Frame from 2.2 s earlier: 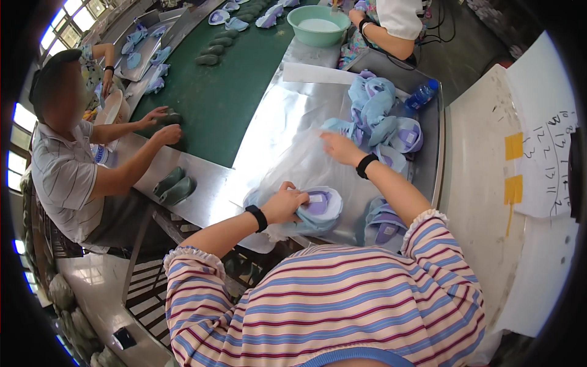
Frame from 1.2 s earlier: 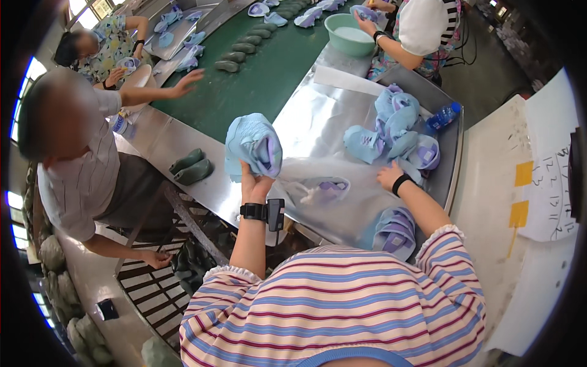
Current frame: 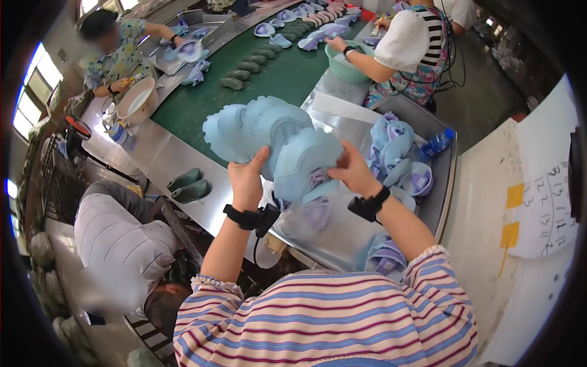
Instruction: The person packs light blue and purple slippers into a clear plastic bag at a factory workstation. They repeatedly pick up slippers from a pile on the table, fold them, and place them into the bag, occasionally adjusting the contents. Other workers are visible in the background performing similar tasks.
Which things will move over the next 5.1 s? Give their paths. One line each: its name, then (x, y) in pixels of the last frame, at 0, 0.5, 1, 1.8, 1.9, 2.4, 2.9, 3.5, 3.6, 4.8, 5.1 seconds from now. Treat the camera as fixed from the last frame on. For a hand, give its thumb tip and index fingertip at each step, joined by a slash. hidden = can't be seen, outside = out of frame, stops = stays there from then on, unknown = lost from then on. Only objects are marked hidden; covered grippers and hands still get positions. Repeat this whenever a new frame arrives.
stack of light blue shoe uppers: (272, 147) (287, 151) (295, 152) (315, 197) (319, 204) (319, 188) (331, 181) (336, 154) (336, 153) (362, 183) (325, 174)
left hand: (268, 150)/(259, 141) (279, 155)/(276, 146) (261, 152)/(274, 145) (294, 206)/(295, 192) (297, 209)/(298, 197) (297, 188)/(299, 176) (320, 161)/(325, 161) (315, 148)/(319, 141) (315, 147)/(319, 141) (349, 185)/(351, 155) (320, 180)/(309, 151)
right hand: (325, 175)/(323, 146) (339, 194)/(345, 189) (343, 211)/(350, 209) (342, 227)/(346, 231) (342, 225)/(346, 230) (342, 220)/(349, 225) (350, 229)/(352, 226) (358, 215)/(362, 217) (360, 213)/(364, 216) (370, 197)/(379, 189) (340, 172)/(348, 150)

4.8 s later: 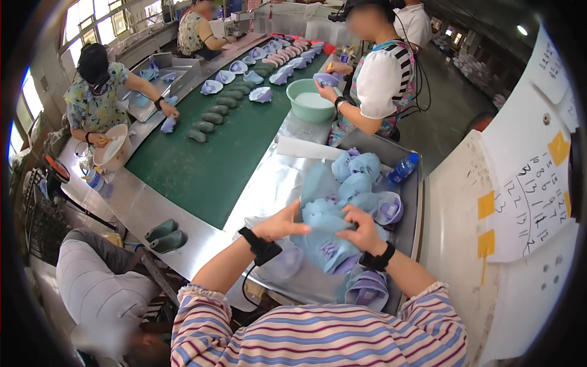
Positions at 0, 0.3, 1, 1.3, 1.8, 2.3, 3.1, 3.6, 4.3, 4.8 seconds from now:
clear plastic bag: (283, 261) (283, 261) (283, 261) (280, 240) (268, 247) (261, 250) (280, 261) (280, 261) (280, 261) (258, 269)
stack of light blue shoe uppers: (327, 225) (290, 220) (150, 148) hidden hidden hidden hidden hidden hidden hidden
light blue and purple shoe upper: hidden hidden hidden hidden (249, 246) (252, 242) (238, 227) (251, 211) (266, 200) (181, 146)
light blue and purple shoe upper: hidden hidden (276, 260) (276, 260) (276, 260) (277, 258) (308, 220) (319, 203) stops
left hand: (314, 229)/(314, 199) (286, 227)/(274, 200) (199, 160)/(199, 159) (269, 260)/(271, 244) (258, 266)/(263, 262) (239, 252)/(244, 239) (238, 247)/(238, 245) (243, 213)/(237, 204) (242, 214)/(244, 202) (175, 156)/(163, 157)
right hand: (336, 237)/(344, 228) (304, 217)/(310, 195) (301, 251)/(297, 246) (310, 267)/(298, 239) (285, 263)/(277, 258) (266, 247)/(266, 236) (329, 212)/(320, 206) (316, 193)/(324, 170) (307, 209)/(290, 198) (302, 299)/(287, 285)

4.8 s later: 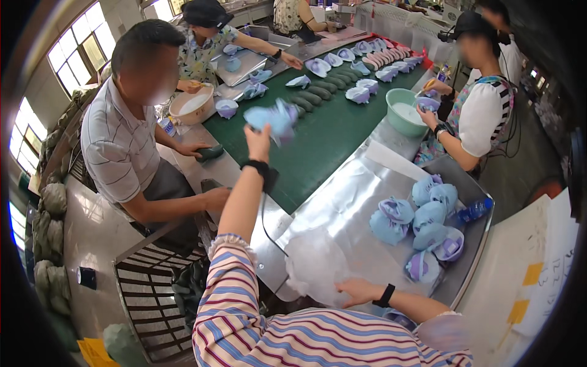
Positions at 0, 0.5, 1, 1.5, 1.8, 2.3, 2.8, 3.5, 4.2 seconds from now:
clear plastic bag: (318, 266) (341, 270) (275, 332) outside outside hidden hidden hidden hidden
light blue and purple shoe upper: (272, 120) (234, 106) (234, 106) hidden hidden hidden hidden hidden hidden
left hand: (267, 129)/(253, 126) (314, 269)/(317, 251) (246, 266)/(253, 257) (276, 337)/(288, 317) outside outside unknown
right hand: (342, 306)/(334, 288) (358, 235)/(358, 231) (309, 321)/(301, 321) (286, 354)/(291, 348) outside unknown

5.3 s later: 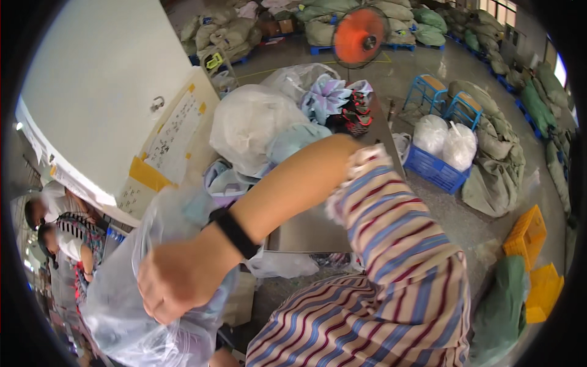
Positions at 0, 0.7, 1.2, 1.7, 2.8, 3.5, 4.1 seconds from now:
clear bag of blue shoe uppers: (156, 284) outside (154, 335) (150, 335) (160, 348) stops
left hand: (183, 282)/(173, 264) (172, 361)/(159, 362) (190, 359)/(180, 358) (153, 356)/(156, 358) (166, 350)/(160, 351) (159, 352)/(159, 350) (163, 347)/(158, 353)
right hand: (170, 316)/(171, 304) (105, 322)/(104, 324) (165, 314)/(160, 321) (155, 329)/(146, 336) (145, 333)/(145, 335) (148, 343)/(148, 344) (117, 330)/(117, 331)

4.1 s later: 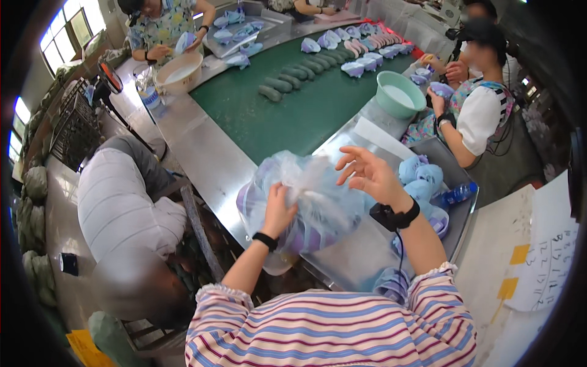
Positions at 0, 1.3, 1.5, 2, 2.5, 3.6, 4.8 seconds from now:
clear bag of blue shoe uppers: (301, 202) (307, 204) (306, 211) (309, 215) (305, 213) (299, 209) (294, 232)
stack of light blue shoe uppers: hidden hidden (328, 246) (328, 246) (328, 246) (312, 231) (409, 256)
left hand: (296, 204)/(288, 187) (303, 238)/(301, 233) (310, 262)/(310, 251) (295, 265)/(291, 252) (266, 263)/(254, 251) (275, 225)/(264, 215) (311, 261)/(276, 204)
right hand: (347, 179)/(345, 170) (334, 206)/(333, 200) (352, 202)/(356, 200) (349, 214)/(344, 209) (374, 213)/(369, 204) (338, 224)/(333, 209) (336, 255)/(341, 221)

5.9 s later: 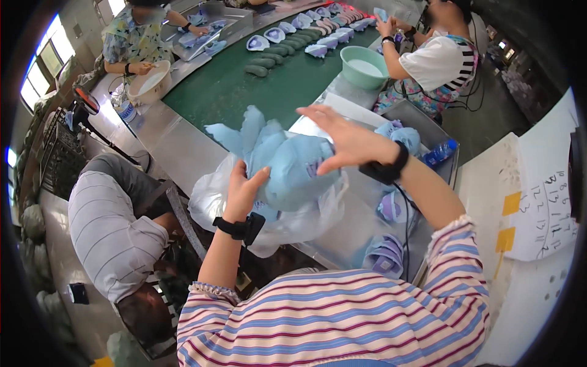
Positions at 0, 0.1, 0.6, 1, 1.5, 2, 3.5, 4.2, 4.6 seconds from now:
stack of light blue shoe uppers: (275, 163) (287, 162) (253, 149) (277, 136) (253, 133) (271, 129) (307, 97) (367, 96) (355, 93)
light blue and purple shoe upper: hidden hidden (318, 154) (313, 173) (340, 185) (298, 188) (359, 194) (377, 160) (385, 157)
left hand: (264, 171)/(257, 158) (268, 168)/(264, 157) (241, 158)/(235, 149) (254, 144)/(251, 137) (239, 151)/(238, 140) (254, 156)/(261, 146) (291, 135)/(295, 124) (353, 136)/(355, 129) (337, 113)/(338, 124)
right hand: (321, 167)/(303, 117) (311, 174)/(292, 134) (339, 143)/(329, 142) (319, 164)/(313, 127) (353, 183)/(335, 160) (318, 195)/(310, 165) (373, 193)/(368, 164) (390, 171)/(393, 146) (402, 163)/(406, 142)

